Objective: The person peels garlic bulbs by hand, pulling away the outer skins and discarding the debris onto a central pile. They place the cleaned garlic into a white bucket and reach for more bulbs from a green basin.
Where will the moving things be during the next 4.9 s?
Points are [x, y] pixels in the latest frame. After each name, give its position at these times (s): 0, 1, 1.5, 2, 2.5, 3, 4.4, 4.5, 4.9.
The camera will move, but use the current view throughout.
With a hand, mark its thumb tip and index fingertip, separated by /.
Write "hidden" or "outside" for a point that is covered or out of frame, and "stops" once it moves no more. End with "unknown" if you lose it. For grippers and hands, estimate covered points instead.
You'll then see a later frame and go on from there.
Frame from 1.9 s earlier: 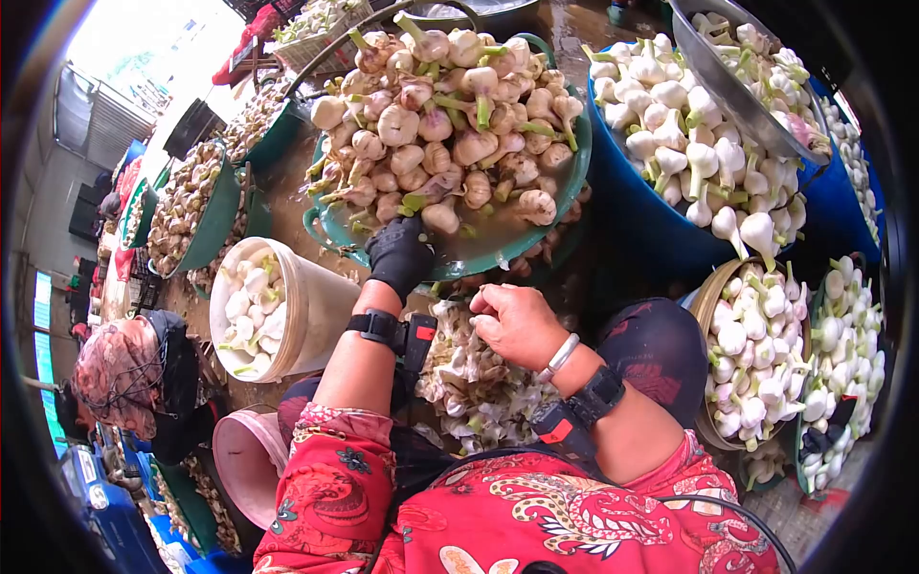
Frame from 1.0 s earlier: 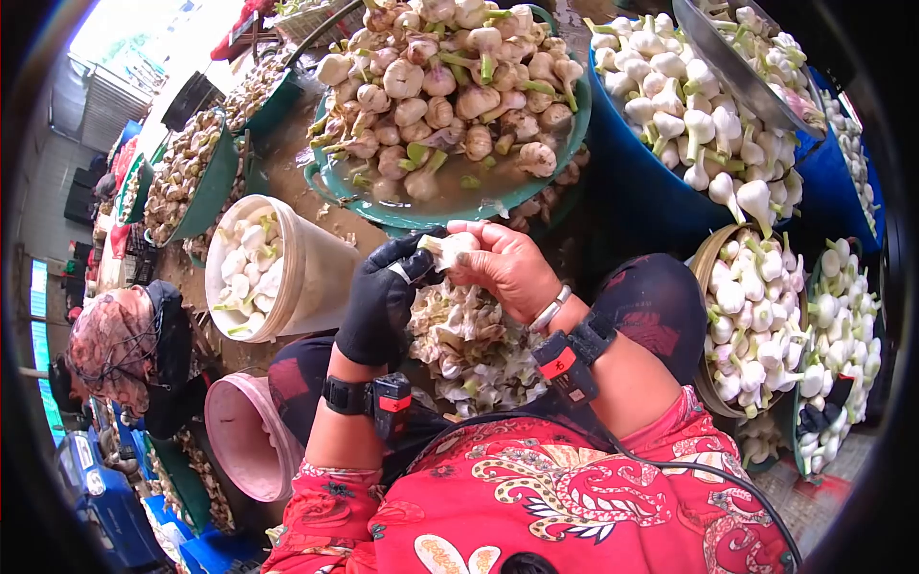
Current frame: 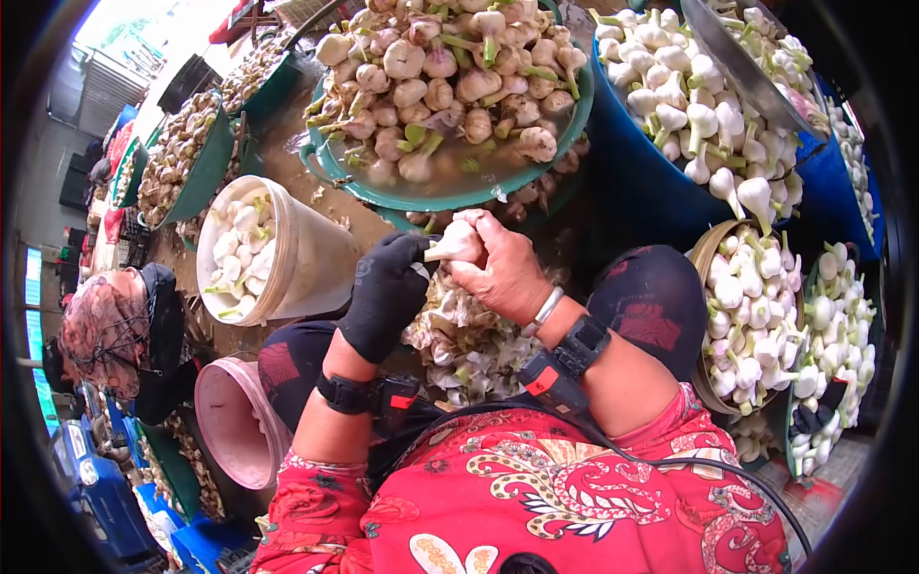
garlic bulb with short stem: [461, 243] [457, 244] [441, 256] [370, 245] hidden hidden hidden hidden hidden
pinkish garlic bulb with green stem: hidden hidden hidden hidden hidden [426, 162] [454, 294] [452, 298] [448, 266]
left hand: [419, 262]/[432, 247] [425, 267]/[413, 216] [417, 266]/[426, 252] [339, 251]/[352, 244] [393, 192]/[392, 165] [406, 160]/[410, 147] [421, 280]/[430, 259] stops
right hand: [450, 258]/[456, 227] [460, 249]/[449, 245] [469, 221]/[463, 214] [439, 269]/[446, 279] [462, 244]/[460, 245] [459, 227]/[467, 191] [451, 265]/[435, 290] [451, 269]/[433, 288] [440, 268]/[436, 243]

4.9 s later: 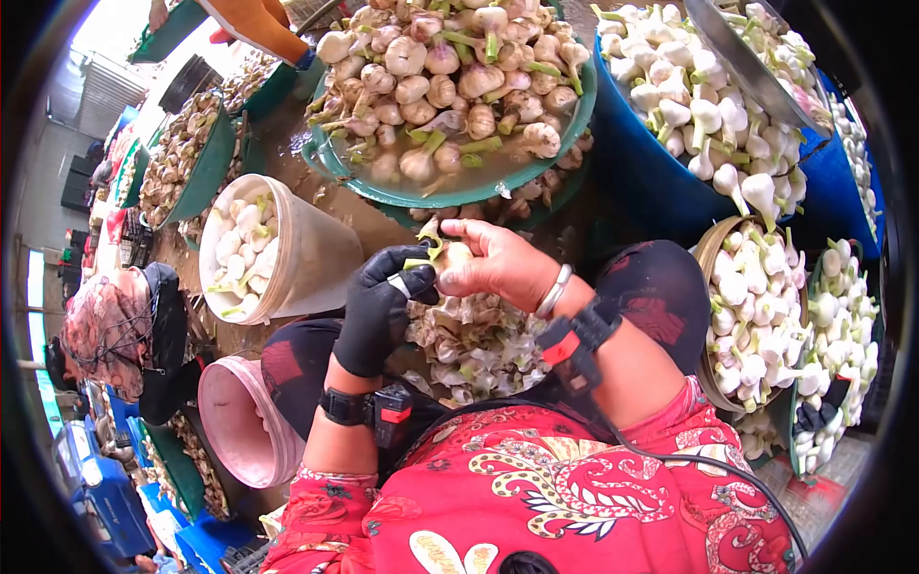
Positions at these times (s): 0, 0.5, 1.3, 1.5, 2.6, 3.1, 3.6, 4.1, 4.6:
pinkish garlic bulb with green stem: [452, 263] [391, 233] hidden hidden hidden hidden hidden hidden hidden
garlic bulb with thick green stem: [416, 165] [416, 165] [416, 165] [416, 165] [439, 219] [458, 231] [458, 263] [451, 264] [417, 234]
left hand: [423, 273]/[427, 255] [392, 265]/[381, 264] [390, 171]/[377, 131] [419, 133]/[416, 112] [407, 206]/[416, 195] [423, 225]/[433, 229] [431, 254]/[435, 241] [419, 260]/[430, 234] [384, 239]/[395, 222]
right hand: [444, 265]/[440, 240] [446, 278]/[448, 272] [456, 261]/[454, 256] [476, 227]/[475, 224] [435, 245]/[444, 179] [462, 223]/[450, 197] [468, 233]/[440, 256] [456, 234]/[439, 248] [463, 288]/[459, 277]

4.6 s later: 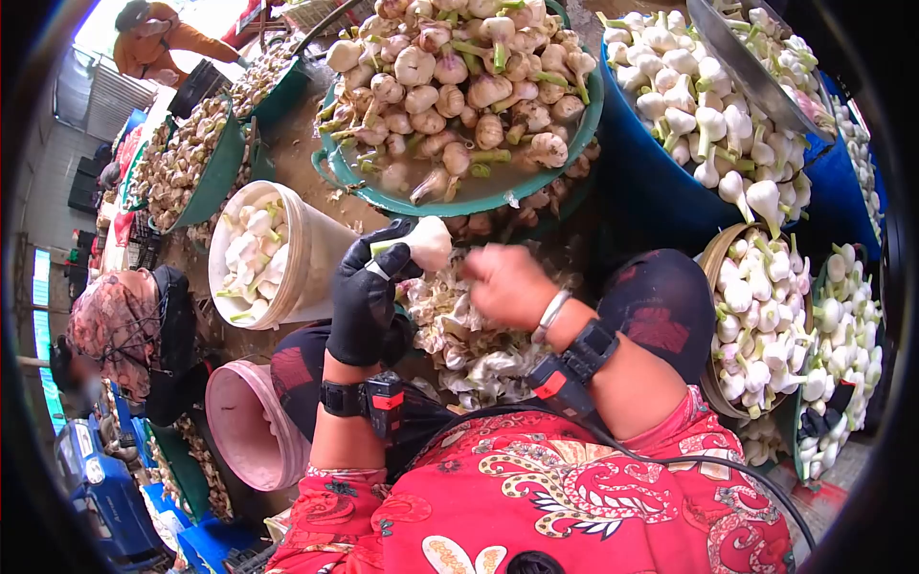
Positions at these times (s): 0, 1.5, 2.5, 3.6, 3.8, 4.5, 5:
small garlic bulb: hidden [433, 181] [481, 230] [465, 278] [461, 277] [320, 259] hidden
left hand: [395, 249]/[406, 231] [426, 189]/[420, 172] [450, 225]/[459, 217] [443, 278]/[448, 257] [437, 283]/[442, 268] [286, 275]/[294, 261] [412, 219]/[413, 192]
right hand: [472, 296]/[468, 285] [485, 252]/[477, 233] [470, 241]/[474, 210] [464, 253]/[453, 262] [470, 248]/[451, 239] [488, 266]/[462, 249] [478, 242]/[474, 244]

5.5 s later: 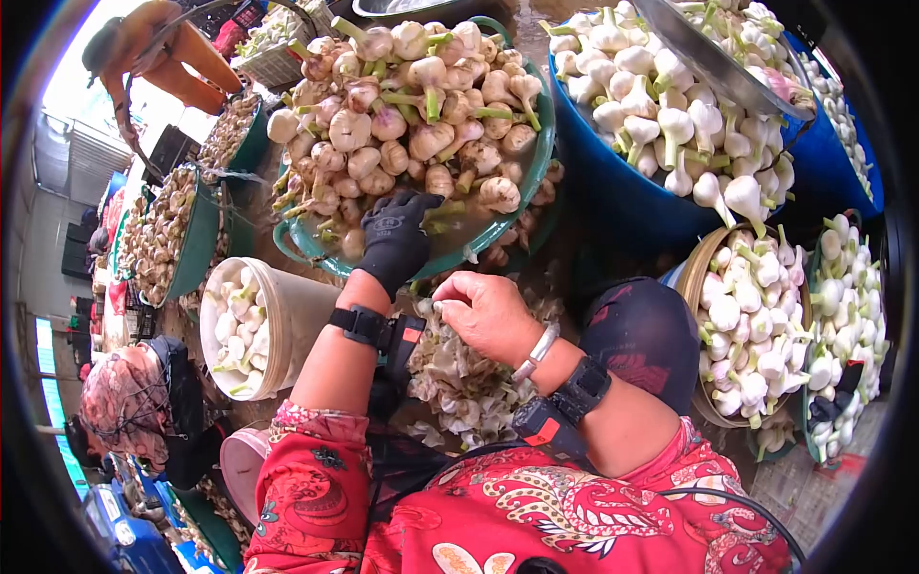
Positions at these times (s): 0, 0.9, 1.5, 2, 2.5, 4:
garlic bulb with long green stem: [411, 245] [424, 300] [434, 345] [416, 343] [373, 335] [345, 327]
left hand: [423, 227]/[435, 199] [387, 298]/[396, 284] [390, 331]/[395, 323] [379, 358]/[385, 338] [356, 341]/[356, 319] [350, 357]/[344, 342]
right hand: [445, 305]/[441, 299] [415, 330]/[410, 271] [427, 324]/[406, 356] [404, 348]/[396, 323] [406, 351]/[392, 348] [448, 290]/[454, 292]

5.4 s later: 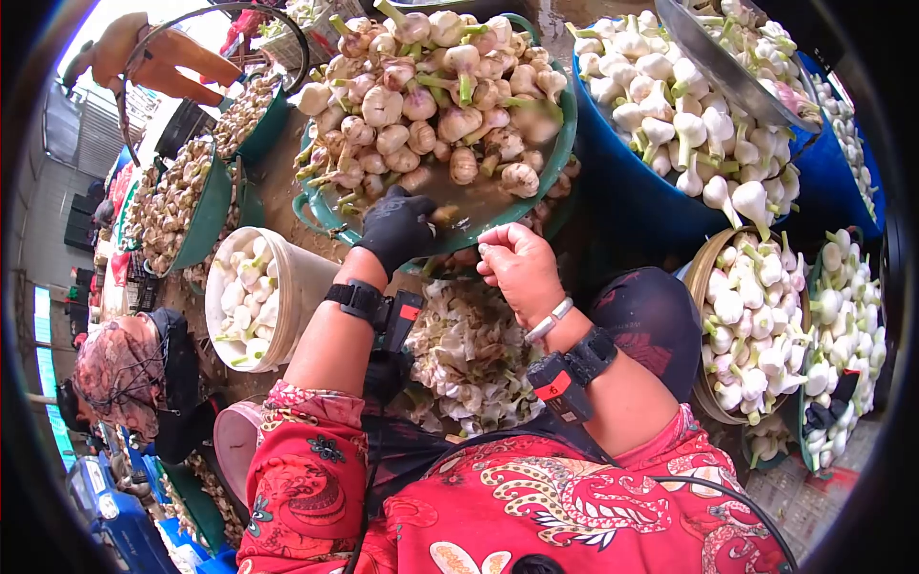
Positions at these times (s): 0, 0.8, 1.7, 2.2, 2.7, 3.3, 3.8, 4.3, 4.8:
garlic bulb with slender green stem: hidden [461, 267] [443, 314] [441, 302] [440, 319] [424, 307] [432, 302] [433, 341] [397, 318]
left hand: [435, 226]/[432, 209] [430, 304]/[430, 300] [404, 302]/[417, 281] [414, 313]/[422, 306] [405, 320]/[411, 286] [386, 303]/[403, 291] [403, 313]/[411, 291] [411, 328]/[412, 289] [380, 322]/[391, 304]
right hand: [482, 245]/[479, 240] [456, 273]/[454, 246] [449, 273]/[424, 312] [453, 272]/[430, 298] [440, 305]/[433, 300] [428, 339]/[417, 278] [425, 313]/[417, 282] [428, 313]/[422, 346] [418, 323]/[413, 320]

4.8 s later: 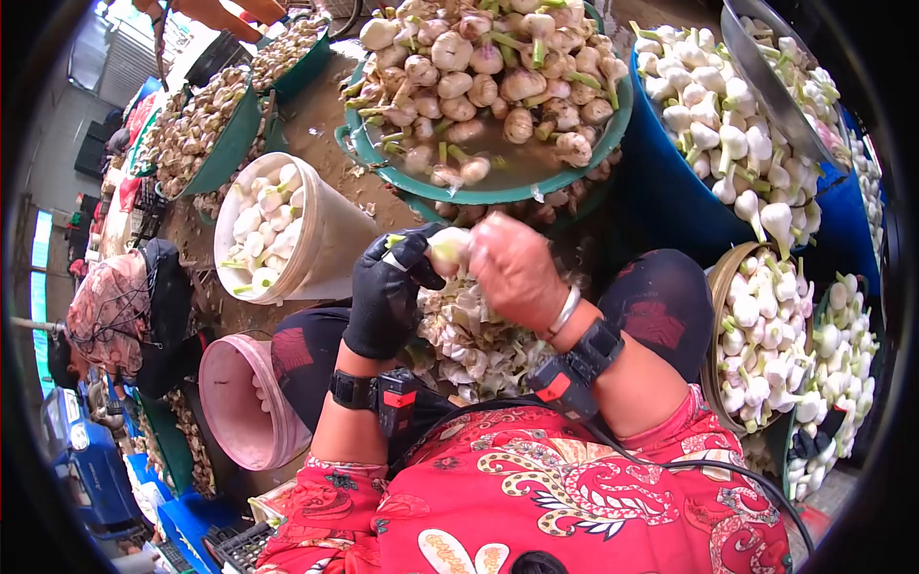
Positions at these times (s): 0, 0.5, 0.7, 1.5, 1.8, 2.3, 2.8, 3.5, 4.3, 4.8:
garlic bulb with slender green stem: [447, 250] [445, 248] [449, 247] [445, 247] [450, 251] [415, 236] [258, 216] hidden hidden hidden
tan garlic bulb: [474, 168] [474, 168] [474, 168] [474, 168] [474, 168] [474, 168] [474, 168] [474, 168] [507, 186] [487, 220]
left hand: [427, 251]/[439, 237] [432, 254]/[452, 239] [419, 241]/[446, 238] [417, 247]/[436, 240] [418, 243]/[436, 241] [405, 254]/[418, 238] [252, 233]/[252, 215] [459, 167]/[462, 160] [483, 181]/[488, 165] [455, 203]/[471, 203]
right hand: [470, 256]/[465, 253] [464, 257]/[464, 231] [478, 243]/[477, 233] [464, 222]/[458, 221] [474, 228]/[477, 229] [474, 249]/[467, 246] [458, 262]/[474, 269] [507, 235]/[496, 209] [515, 201]/[518, 144] [479, 243]/[487, 185]

